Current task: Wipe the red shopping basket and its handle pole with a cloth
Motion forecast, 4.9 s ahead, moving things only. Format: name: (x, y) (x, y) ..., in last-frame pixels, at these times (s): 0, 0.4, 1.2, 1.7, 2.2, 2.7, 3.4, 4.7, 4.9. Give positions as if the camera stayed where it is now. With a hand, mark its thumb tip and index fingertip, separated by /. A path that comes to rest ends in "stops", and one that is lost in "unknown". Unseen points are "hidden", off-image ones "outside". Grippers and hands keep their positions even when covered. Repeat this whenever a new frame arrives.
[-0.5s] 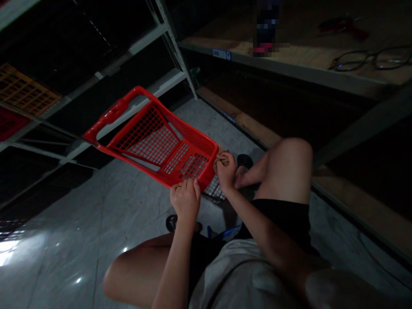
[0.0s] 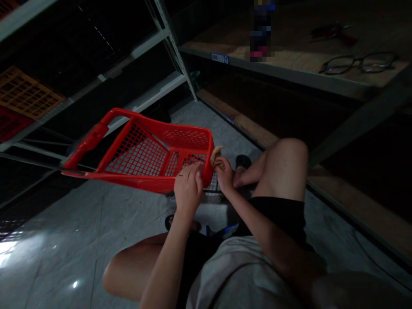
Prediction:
red shopping basket cart with pole: (154, 159) (142, 167) (133, 169) (132, 165) (142, 171) (148, 172) (154, 166) (152, 165) (150, 166)
tan cloth: (217, 158) (213, 164) (207, 172) (178, 148) (200, 137) (167, 159) (177, 164) (205, 164) (180, 148)
left hand: (196, 172)/(199, 164) (184, 166)/(183, 170) (156, 169)/(157, 170) (150, 170)/(152, 174) (129, 186)/(129, 188) (144, 186)/(138, 189) (138, 185)/(133, 187) (148, 176)/(144, 181) (147, 176)/(144, 180)
right hand: (216, 165)/(210, 161) (207, 168)/(204, 167) (200, 176)/(199, 172) (173, 167)/(163, 163) (196, 150)/(193, 148) (170, 168)/(162, 166) (161, 179)/(160, 171) (201, 166)/(192, 160) (186, 158)/(179, 152)

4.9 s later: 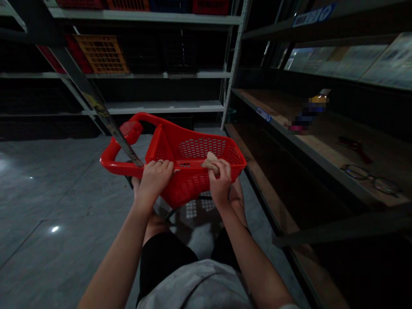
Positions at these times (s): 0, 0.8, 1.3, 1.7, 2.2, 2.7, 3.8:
red shopping basket cart with pole: (182, 163) (184, 163) (187, 167) (191, 163) (182, 166) (181, 168) (184, 162)
tan cloth: (212, 162) (199, 188) (198, 175) (164, 148) (128, 119) (123, 74) (184, 168)
left hand: (176, 169)/(171, 171) (183, 172)/(180, 173) (141, 167)/(143, 164) (146, 166)/(148, 178) (156, 170)/(159, 180) (166, 169)/(168, 179) (170, 174)/(168, 185)
right hand: (213, 173)/(209, 165) (193, 197)/(189, 192) (196, 186)/(196, 172) (162, 172)/(162, 153) (139, 124)/(151, 95) (142, 80)/(150, 50) (187, 191)/(186, 176)

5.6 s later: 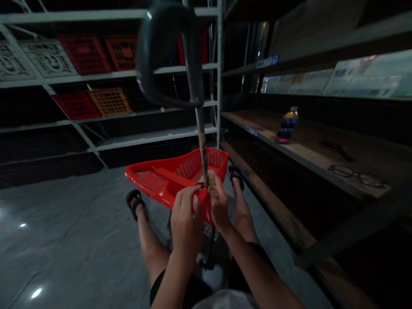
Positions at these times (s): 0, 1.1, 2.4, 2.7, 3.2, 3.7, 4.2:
red shopping basket cart with pole: (183, 178) (179, 178) (187, 175) (189, 175) (188, 176) (193, 174) (197, 176)
tan cloth: hidden (214, 133) (232, 157) (211, 160) (206, 168) (229, 158) (217, 162)
left hand: (190, 196)/(196, 188) (204, 181)/(205, 188) (171, 181)/(170, 188) (176, 182)/(177, 186) (177, 189)/(175, 193) (198, 187)/(195, 182) (188, 188)/(196, 199)

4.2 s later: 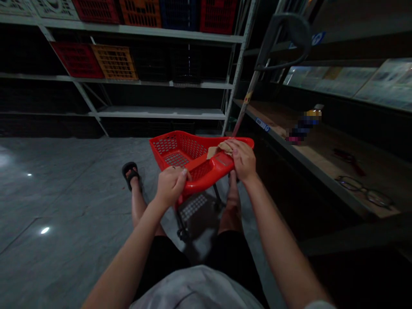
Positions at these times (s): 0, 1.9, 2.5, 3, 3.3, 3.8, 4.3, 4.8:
red shopping basket cart with pole: (196, 160) (189, 161) (189, 167) (190, 166) (188, 165) (186, 166) (188, 164) (189, 163)
tan cloth: (221, 149) (234, 157) (231, 180) (236, 164) (188, 189) (233, 160) (195, 189) (195, 187)
left hand: (185, 171)/(191, 183) (203, 169)/(196, 171) (205, 174)/(198, 176) (177, 178)/(175, 180) (170, 184)/(168, 189) (179, 183)/(175, 188) (182, 179)/(178, 184) (182, 180)/(178, 184)
right hand: (234, 151)/(223, 144) (219, 184)/(217, 174) (218, 188)/(218, 183) (222, 172)/(223, 165) (179, 198)/(172, 195) (228, 171)/(227, 164) (197, 194)/(195, 187) (191, 193)/(190, 186)

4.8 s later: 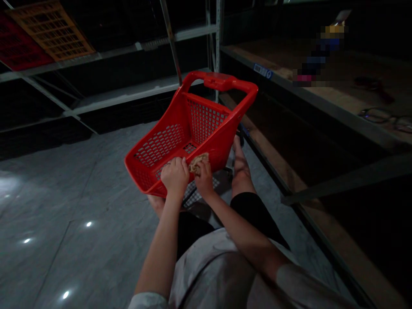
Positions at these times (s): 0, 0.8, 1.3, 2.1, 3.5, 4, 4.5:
red shopping basket cart with pole: (185, 140) (186, 138) (185, 139) (185, 140) (193, 133) (198, 132) (200, 130)
tan cloth: (199, 163) (201, 176) (230, 135) (215, 168) (205, 176) (211, 163) (206, 172)
left hand: (183, 160)/(181, 165) (183, 160)/(181, 165) (182, 162)/(180, 167) (186, 158)/(185, 162) (188, 171)/(187, 169) (185, 167)/(186, 164) (183, 167)/(185, 169)
right hand: (197, 170)/(194, 164) (204, 176)/(200, 173) (224, 147)/(224, 139) (216, 167)/(214, 165) (199, 178)/(202, 172) (206, 169)/(209, 162) (202, 180)/(204, 173)

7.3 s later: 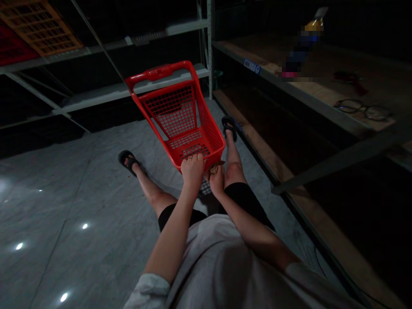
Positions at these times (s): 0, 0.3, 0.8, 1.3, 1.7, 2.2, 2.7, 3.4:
red shopping basket cart with pole: (179, 122) (174, 123) (163, 124) (154, 128) (148, 131) (155, 132) (166, 138) (166, 138)
tan cloth: (215, 168) (215, 151) (202, 152) (208, 150) (203, 161) (211, 157) (234, 148) (212, 152)
left hand: (204, 161)/(200, 161) (197, 165)/(193, 160) (192, 164)/(191, 161) (196, 165)/(196, 160) (176, 163)/(174, 158) (193, 150)/(187, 151) (221, 147)/(214, 146) (172, 147)/(166, 148)
right hand: (213, 171)/(214, 167) (212, 164)/(212, 159) (203, 165)/(204, 155) (207, 156)/(206, 150) (203, 165)/(201, 160) (210, 162)/(210, 157) (229, 154)/(231, 150) (210, 159)/(209, 152)

